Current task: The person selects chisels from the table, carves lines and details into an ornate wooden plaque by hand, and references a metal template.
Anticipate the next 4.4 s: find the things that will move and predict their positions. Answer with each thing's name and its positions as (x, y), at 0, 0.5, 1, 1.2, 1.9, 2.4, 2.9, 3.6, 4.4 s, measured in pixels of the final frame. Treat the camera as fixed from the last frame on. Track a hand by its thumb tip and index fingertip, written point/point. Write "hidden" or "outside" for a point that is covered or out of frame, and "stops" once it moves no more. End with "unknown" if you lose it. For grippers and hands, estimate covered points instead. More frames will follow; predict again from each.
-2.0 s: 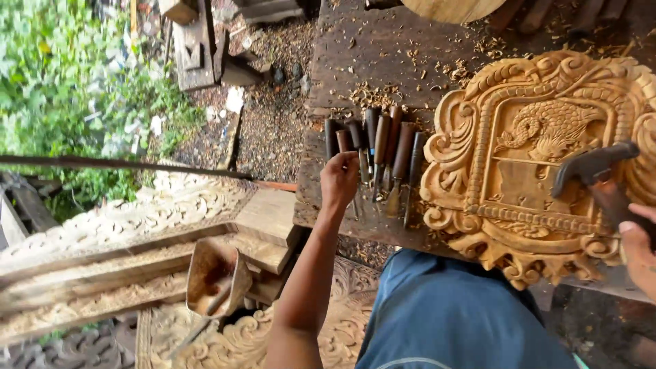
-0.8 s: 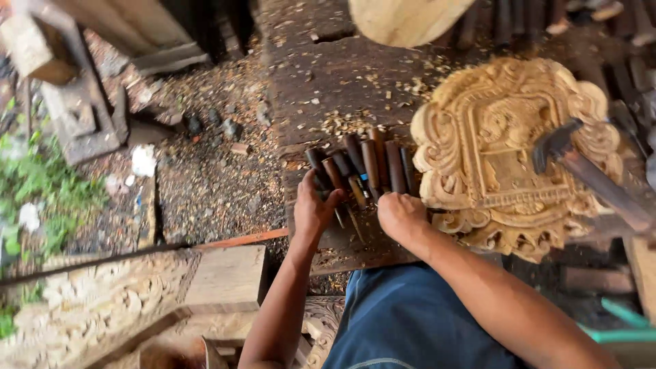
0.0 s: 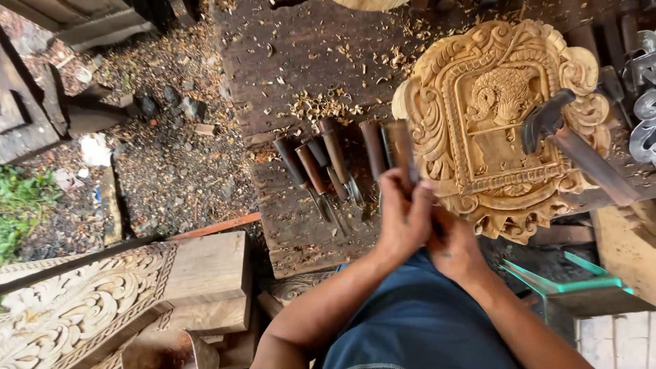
brown-handled flat chisel: (406, 169) (454, 201) (450, 189) (448, 189) (446, 201) (449, 201) (451, 198) (449, 197) (448, 179)
left hand: (428, 182)/(413, 173) (459, 225)/(478, 197) (480, 207)/(461, 206) (479, 208)/(462, 206) (476, 210)/(454, 209) (476, 205)/(456, 208) (480, 199)/(458, 200) (479, 197)/(459, 202) (476, 188)/(454, 195)
right hand: (428, 229)/(423, 218) (473, 242)/(472, 220) (463, 240)/(463, 237) (460, 244)/(461, 237) (457, 238)/(456, 233) (457, 239)/(456, 232) (457, 229)/(455, 223) (457, 232)/(455, 230) (456, 231)/(453, 229)

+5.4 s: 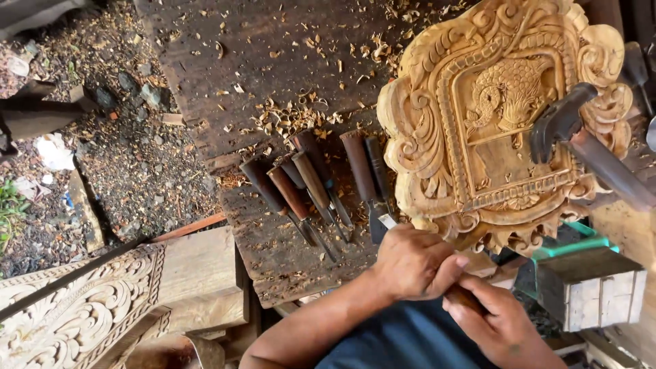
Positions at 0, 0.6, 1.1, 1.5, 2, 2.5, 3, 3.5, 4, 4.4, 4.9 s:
brown-handled flat chisel: (436, 272) (514, 151) (501, 257) (481, 252) (473, 246) (466, 242) (464, 234) (458, 236) (536, 219) (448, 119) (446, 108)
left hand: (463, 259)/(450, 258) (361, 230)/(361, 218) (475, 250)/(498, 235) (494, 258)/(483, 229) (501, 247)/(469, 233) (492, 245)/(462, 235) (499, 236)/(465, 232) (489, 232)/(464, 233) (462, 261)/(460, 227) (202, 236)/(198, 216) (442, 75)/(445, 42)
right hand: (453, 311)/(448, 290) (528, 153)/(507, 140) (530, 277)/(523, 246) (491, 268)/(488, 237) (483, 266)/(484, 251) (469, 260)/(476, 250) (467, 255)/(470, 243) (464, 260)/(467, 245) (542, 232)/(541, 214) (437, 115)/(470, 83) (433, 120)/(470, 86)

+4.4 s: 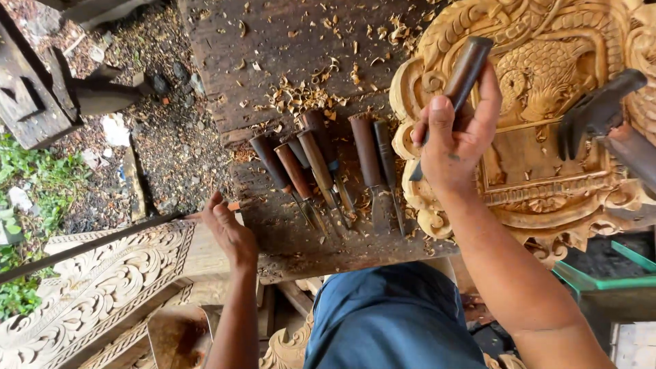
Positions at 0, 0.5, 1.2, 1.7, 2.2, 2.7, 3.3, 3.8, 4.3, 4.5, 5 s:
brown-handled flat chisel: (453, 103) (454, 93) (437, 111) (440, 106) (440, 117) (456, 129) (453, 123) (456, 127) (455, 115) (506, 133) (579, 254)
left hand: (214, 209)/(214, 192) (445, 54)/(451, 21) (436, 75)/(451, 55) (431, 71)/(441, 54) (435, 77)/(448, 58) (427, 91)/(443, 51) (225, 85)/(208, 72) (230, 80)/(202, 72) (238, 83)/(204, 74) (234, 83)/(203, 77) (223, 79)/(198, 72)
right hand: (441, 97)/(478, 65) (438, 103)/(480, 68) (425, 118)/(451, 74) (427, 117)/(463, 72) (427, 125)/(465, 79) (442, 134)/(482, 90) (439, 133)/(484, 91) (440, 136)/(485, 93) (443, 115)/(477, 66) (497, 138)/(516, 105) (572, 257)/(590, 232)

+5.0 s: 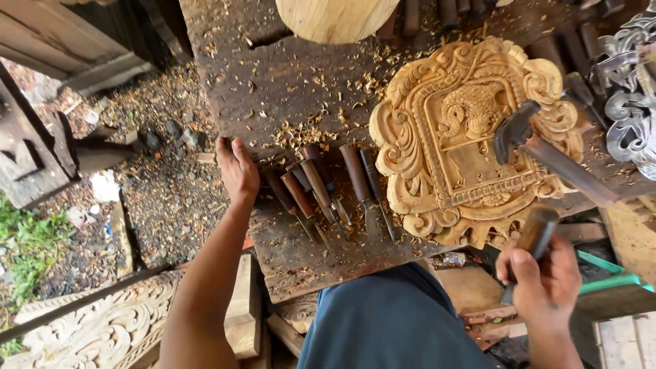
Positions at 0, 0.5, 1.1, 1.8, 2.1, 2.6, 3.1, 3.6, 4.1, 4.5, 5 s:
brown-handled flat chisel: (529, 251) (438, 141) (345, 176) (339, 172) stops
dark-handled small chisel: (305, 184) (305, 184) (305, 184) (304, 185) (328, 123) (420, 138) (425, 135) (422, 138) (421, 140) (410, 147) (429, 134)
left hand: (236, 140)/(214, 137) (234, 143)/(210, 140) (249, 146)/(222, 146) (238, 151)/(214, 149) (240, 148)/(214, 147) stops
right hand: (520, 252)/(529, 231) (445, 120)/(448, 101) (339, 176)/(334, 165) (285, 187)/(289, 158) (333, 123)/(327, 107) (441, 112)/(446, 92) (433, 110)/(442, 105) (425, 114)/(431, 109) (424, 121)/(430, 113) (394, 129)/(398, 122) (431, 118)/(440, 113)

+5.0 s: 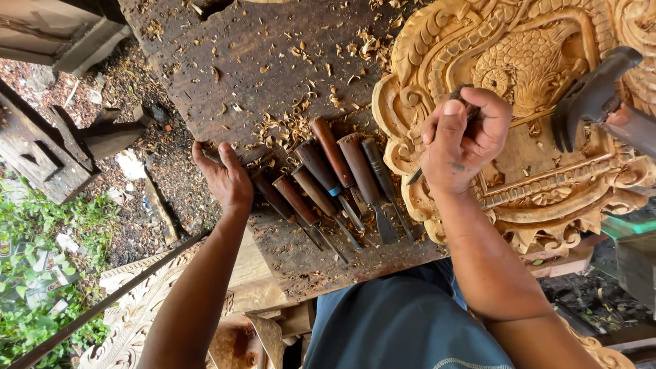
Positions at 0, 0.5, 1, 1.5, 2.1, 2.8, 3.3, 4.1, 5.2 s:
dark-handled small chisel: (449, 128) (436, 145) (428, 142) (418, 148) (505, 218) (482, 260) (545, 257) (475, 241) outside
left hand: (224, 144)/(191, 142) (226, 145)/(192, 142) (227, 144)/(194, 143) (227, 145)/(194, 143) (212, 142)/(186, 135) (200, 150)/(190, 139) (250, 221)/(248, 212) (422, 285)/(418, 271) (308, 244)/(292, 240)
right hand: (453, 104)/(464, 97) (416, 122)/(422, 117) (409, 126)/(413, 120) (395, 132)/(399, 126) (482, 202)/(481, 190) (480, 256)/(470, 242) (555, 230)/(548, 216) (454, 226)/(441, 213) outside

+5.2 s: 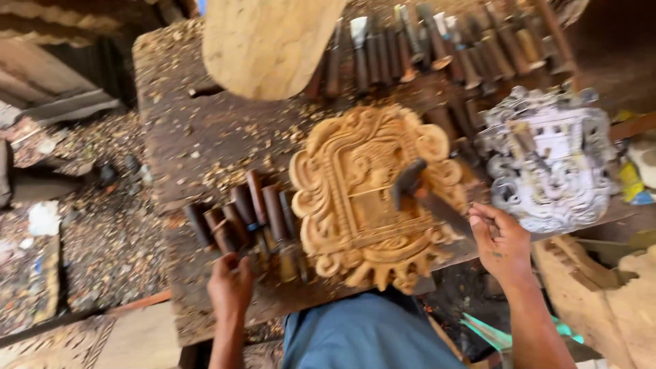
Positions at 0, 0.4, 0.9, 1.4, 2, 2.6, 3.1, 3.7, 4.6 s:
dark-handled small chisel: (490, 225) (560, 162) (557, 163) (547, 172) (492, 178) (536, 169) (525, 232) (517, 227) (499, 185)
worn wooden-handled gouge: (528, 144) (528, 144) (528, 144) (545, 154) (512, 148) stops
left hand: (243, 257)/(231, 254) (249, 267)/(222, 264) (272, 285)/(245, 283) (347, 269)/(330, 258) (413, 254)/(398, 243) (475, 246)/(466, 235) (529, 269)/(517, 266) (521, 277)/(508, 269) (525, 200)/(518, 192)
right hand: (476, 218)/(477, 205) (556, 174)/(558, 164) (559, 171)/(556, 162) (538, 174)/(544, 164) (487, 179)/(491, 178) (528, 175)/(531, 173) (511, 225)/(512, 220) (508, 231)/(533, 201) (519, 248)/(531, 207)

